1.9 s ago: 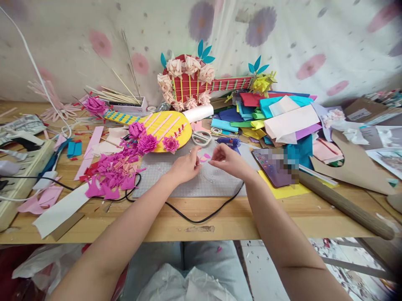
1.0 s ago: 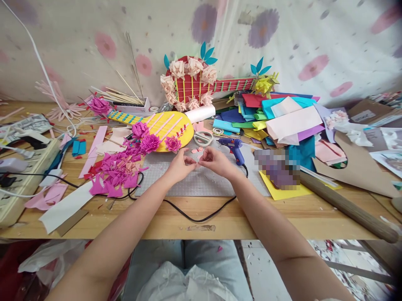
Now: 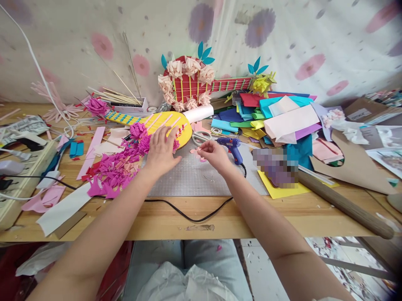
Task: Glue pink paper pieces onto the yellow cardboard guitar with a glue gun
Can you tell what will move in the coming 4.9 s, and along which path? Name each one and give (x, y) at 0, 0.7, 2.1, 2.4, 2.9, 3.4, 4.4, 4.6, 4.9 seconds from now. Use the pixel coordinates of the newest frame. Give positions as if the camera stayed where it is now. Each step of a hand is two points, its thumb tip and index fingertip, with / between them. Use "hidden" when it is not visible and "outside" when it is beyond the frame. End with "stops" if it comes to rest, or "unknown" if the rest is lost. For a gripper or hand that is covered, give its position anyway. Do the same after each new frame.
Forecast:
small light pink paper petal: (196, 150) (181, 149) (179, 149) (179, 149) (180, 148) hidden hidden hidden hidden
left hand: (181, 155)/(179, 129) (174, 142)/(174, 118) (173, 143)/(174, 121) (173, 143)/(175, 122) (177, 151)/(176, 126) (175, 151)/(174, 126) (192, 162)/(197, 161) (196, 167)/(198, 167) (195, 165)/(197, 165)
right hand: (196, 152)/(200, 150) (180, 148)/(187, 146) (181, 146)/(185, 147) (182, 146)/(185, 145) (183, 145)/(186, 143) (187, 145)/(190, 143) (211, 154)/(206, 150) (210, 156)/(204, 150) (214, 157)/(207, 151)

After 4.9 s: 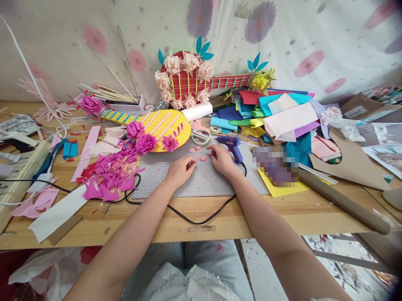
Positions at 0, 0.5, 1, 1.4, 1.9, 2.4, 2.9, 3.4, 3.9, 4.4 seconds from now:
blue hot glue gun: (231, 143) (231, 143) (231, 143) (231, 143) (233, 140) (214, 155) (213, 155) (213, 155) (226, 147) (234, 144)
small bright pink paper petal: (209, 151) (198, 154) (194, 155) (190, 157) stops
left hand: (194, 165)/(196, 164) (204, 160)/(201, 155) (195, 152)/(192, 157) (192, 156)/(189, 156) (189, 156)/(186, 158) (188, 156)/(186, 157) (189, 156)/(187, 158) (189, 157)/(188, 159) (191, 157)/(189, 158) (191, 153)/(186, 155)
right hand: (213, 156)/(206, 150) (199, 156)/(204, 146) (203, 159)/(204, 151) (233, 156)/(241, 159) (223, 148)/(224, 152) (206, 161)/(209, 162) (206, 161)/(208, 163) (206, 161)/(207, 161) (216, 151)/(219, 156) (227, 149)/(235, 150)

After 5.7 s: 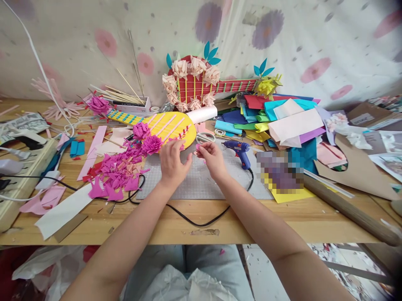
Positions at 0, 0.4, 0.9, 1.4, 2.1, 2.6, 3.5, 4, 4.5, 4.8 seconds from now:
left hand: (191, 155)/(185, 141) (183, 144)/(180, 121) (177, 144)/(171, 123) (177, 143)/(171, 123) (177, 144)/(172, 125) (176, 144)/(171, 125) (177, 144)/(172, 125) (179, 143)/(175, 126) (201, 164)/(207, 153) (197, 164)/(200, 153)
right hand: (198, 146)/(201, 148) (195, 149)/(197, 144) (187, 146)/(185, 140) (184, 145)/(184, 139) (186, 145)/(187, 139) (186, 148)/(182, 139) (186, 148)/(185, 139) (191, 148)/(196, 141) (212, 157)/(212, 157) (205, 158)/(204, 150)

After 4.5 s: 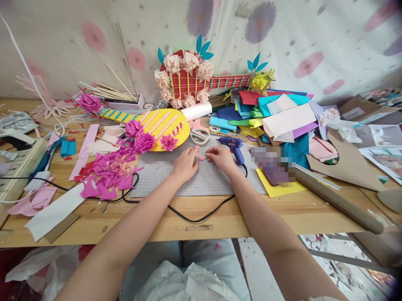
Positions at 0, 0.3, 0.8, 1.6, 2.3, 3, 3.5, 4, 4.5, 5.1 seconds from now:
blue hot glue gun: (233, 144) (233, 144) (233, 144) (233, 144) (233, 144) (233, 144) (229, 147) (224, 150) (218, 154) (217, 153)
small light pink paper petal: hidden (197, 148) (196, 149) (193, 151) stops
left hand: (195, 161)/(201, 150) (191, 161)/(195, 150) (190, 161)/(193, 150) (193, 155)/(188, 148) (193, 155)/(187, 150) stops
right hand: (206, 154)/(206, 154) (199, 155)/(198, 147) (199, 155)/(197, 145) (193, 152)/(198, 144) (194, 152)/(199, 145) (211, 157)/(211, 154) unknown

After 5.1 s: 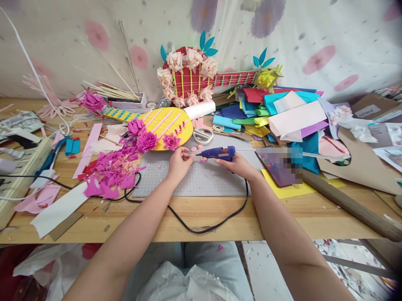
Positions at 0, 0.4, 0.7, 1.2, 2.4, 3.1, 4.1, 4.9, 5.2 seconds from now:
blue hot glue gun: (220, 153) (221, 153) (227, 149) (235, 144) stops
small light pink paper petal: (194, 153) (194, 153) (194, 154) (185, 144) (159, 147) hidden hidden hidden hidden
left hand: (195, 155)/(189, 152) (195, 156)/(189, 152) (196, 157)/(190, 152) (184, 145)/(180, 143) (162, 147)/(154, 144) (168, 148)/(159, 140) (169, 147)/(160, 140) (164, 144)/(156, 142) (164, 145)/(156, 142)
right hand: (214, 160)/(215, 159) (214, 160)/(216, 160) (219, 155)/(223, 160) (226, 147)/(232, 152) (169, 144)/(175, 126) stops

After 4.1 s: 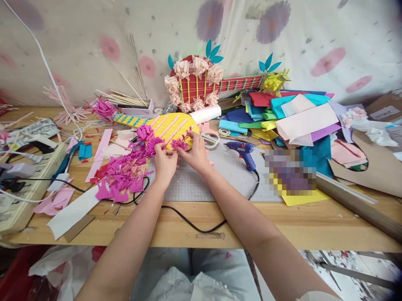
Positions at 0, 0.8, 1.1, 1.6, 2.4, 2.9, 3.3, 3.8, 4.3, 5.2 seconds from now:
blue hot glue gun: (243, 150) (243, 150) (243, 150) (243, 150) (243, 150) (243, 150) (243, 150) (243, 150) (243, 150) (223, 161)
small light pink paper petal: hidden hidden hidden hidden (205, 153) (196, 160) (197, 160) (198, 160) (197, 161) (196, 165)
left hand: (177, 151)/(168, 145) (172, 148)/(164, 146) (172, 150)/(164, 147) (184, 158)/(180, 149) (197, 168)/(198, 157) (197, 164)/(193, 154) (199, 164)/(192, 154) (200, 164)/(194, 158) (200, 165)/(195, 159) (197, 163)/(191, 162)
right hand: (179, 148)/(186, 132) (178, 147)/(186, 132) (178, 147)/(185, 133) (205, 145)/(208, 144) (208, 157)/(207, 151) (199, 166)/(200, 155) (200, 162)/(204, 153) (200, 164)/(202, 153) (246, 161)/(252, 158) (217, 168)/(216, 166)

